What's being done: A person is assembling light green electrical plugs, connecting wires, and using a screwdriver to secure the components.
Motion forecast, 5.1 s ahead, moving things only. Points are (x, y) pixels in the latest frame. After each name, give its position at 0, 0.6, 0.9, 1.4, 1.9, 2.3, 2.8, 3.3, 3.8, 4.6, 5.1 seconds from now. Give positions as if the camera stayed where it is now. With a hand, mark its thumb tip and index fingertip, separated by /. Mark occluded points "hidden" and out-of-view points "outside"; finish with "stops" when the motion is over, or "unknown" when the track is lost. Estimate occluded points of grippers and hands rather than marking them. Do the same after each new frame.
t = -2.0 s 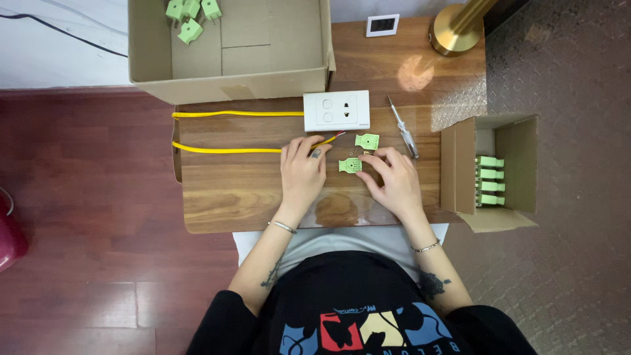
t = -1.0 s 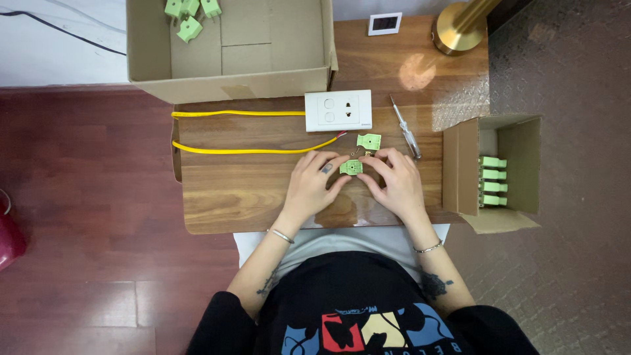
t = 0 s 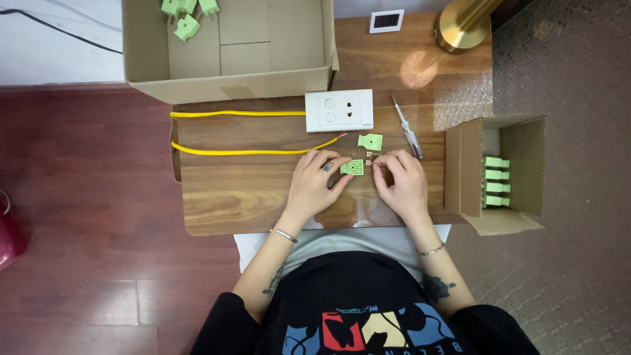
right hand: (376, 166)/(376, 166) (367, 171)/(367, 170) (367, 171)/(366, 171) (382, 158)/(382, 155) (372, 163)/(373, 163) (371, 164)/(371, 163) (375, 161)/(373, 157) (373, 153)/(372, 142) (384, 151)/(383, 137) (375, 154)/(385, 138) (367, 164)/(373, 147)

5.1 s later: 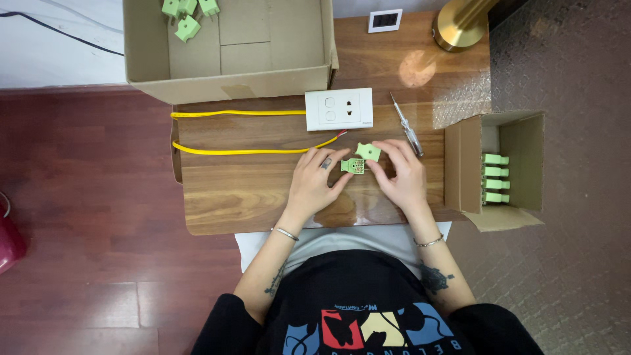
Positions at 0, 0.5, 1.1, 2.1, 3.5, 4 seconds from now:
light green plug cover half: (368, 152) (354, 164) (354, 166) hidden hidden hidden
left hand: (350, 176)/(350, 153) (348, 176)/(349, 153) (348, 176)/(349, 158) (347, 171)/(347, 165) (331, 173)/(333, 170) (331, 172)/(333, 170)
right hand: (367, 162)/(373, 145) (356, 171)/(355, 157) (355, 173)/(356, 158) (362, 172)/(360, 165) stops

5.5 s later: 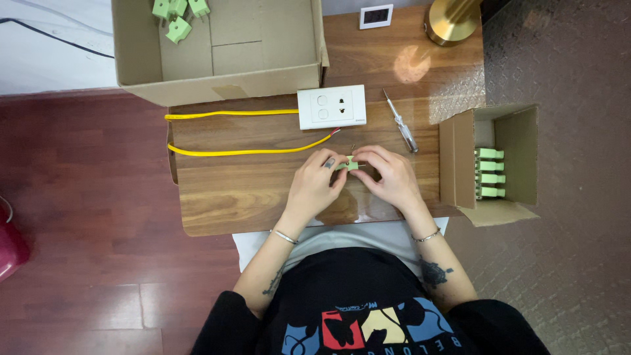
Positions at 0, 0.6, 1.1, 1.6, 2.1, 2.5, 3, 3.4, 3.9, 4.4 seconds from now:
light green plug body: (349, 164) (348, 164) (348, 164) (349, 165) (350, 166) (350, 162) (345, 145) stops
left hand: (343, 171)/(346, 164) (341, 175)/(343, 169) (343, 174)/(344, 166) (343, 175)/(345, 167) (339, 176)/(345, 166) (348, 172)/(350, 157) (345, 156)/(344, 146) (346, 156)/(344, 147) (345, 158)/(344, 147) (348, 161)/(348, 150)
right hand: (354, 170)/(353, 162) (353, 170)/(352, 161) (353, 171)/(352, 159) (353, 171)/(352, 159) (354, 174)/(353, 159) (367, 159)/(363, 144) (363, 150)/(359, 146) (361, 150)/(359, 149) (360, 154)/(361, 155) (351, 155)/(355, 156)

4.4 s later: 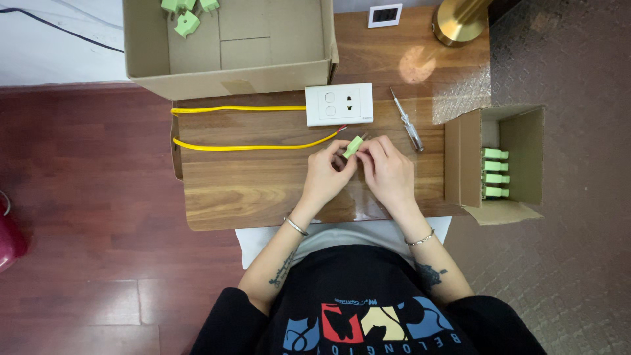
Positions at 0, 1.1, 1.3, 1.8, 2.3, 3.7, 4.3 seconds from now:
clear-handled screwdriver: (406, 121) (409, 134) (401, 151) (381, 168) (382, 167) (376, 164) (378, 163)
right hand: (357, 152)/(362, 153) (410, 144)/(419, 141) (405, 165)/(411, 158) (388, 178)/(390, 174) (389, 175)/(392, 174) (374, 176)/(384, 161) (378, 171)/(387, 161)

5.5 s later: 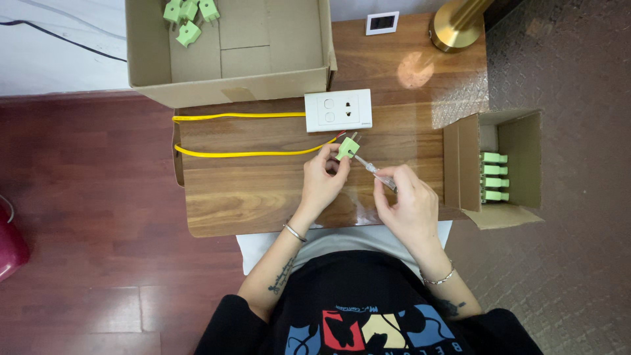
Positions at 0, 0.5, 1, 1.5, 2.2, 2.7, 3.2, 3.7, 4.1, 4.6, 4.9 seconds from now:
right hand: (379, 182)/(379, 178) (379, 177)/(392, 179) (380, 179)/(382, 176) (380, 176)/(389, 171) (381, 179)/(389, 178) (382, 182)/(384, 178) (383, 176)/(393, 175) (380, 181)/(384, 174) (373, 176)/(383, 176) (374, 171)/(389, 177) (384, 173)/(392, 180)

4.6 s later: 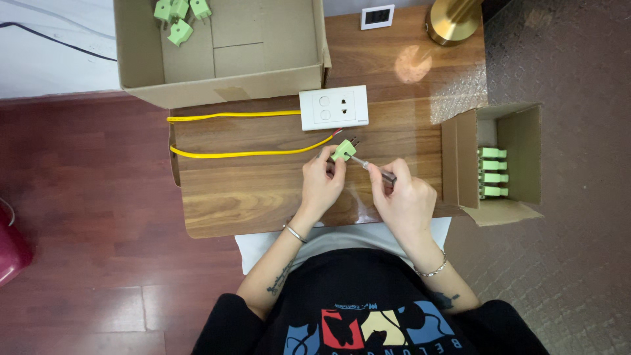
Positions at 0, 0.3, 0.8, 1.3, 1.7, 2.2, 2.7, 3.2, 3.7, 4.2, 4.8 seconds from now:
light green plug body: (344, 151) (346, 150) (345, 151) (347, 153) (362, 149) (524, 156) hidden hidden hidden hidden hidden
clear-handled screwdriver: (370, 168) (376, 168) (402, 147) (390, 129) (386, 126) (389, 134) stops
light green two-pin plug: (179, 34) (179, 34) (179, 34) (179, 34) (179, 34) (179, 34) (179, 34) (179, 34) (179, 34) (202, 31) (242, 27)
left hand: (339, 160)/(342, 151) (342, 161)/(344, 151) (340, 159)/(343, 151) (344, 165)/(346, 152) (366, 157)/(365, 146) (524, 157)/(544, 149) (486, 148)/(491, 149) (499, 144)/(507, 142) (317, 11)/(325, 7) (188, 33)/(177, 19) (241, 41)/(241, 20)
right hand: (370, 170)/(386, 175) (380, 171)/(389, 178) (404, 158)/(414, 156) (391, 142)/(400, 140) (394, 133)/(403, 125) (418, 131)/(425, 125) (413, 129)/(416, 125) (414, 128)/(416, 126) (408, 131)/(407, 129) stops

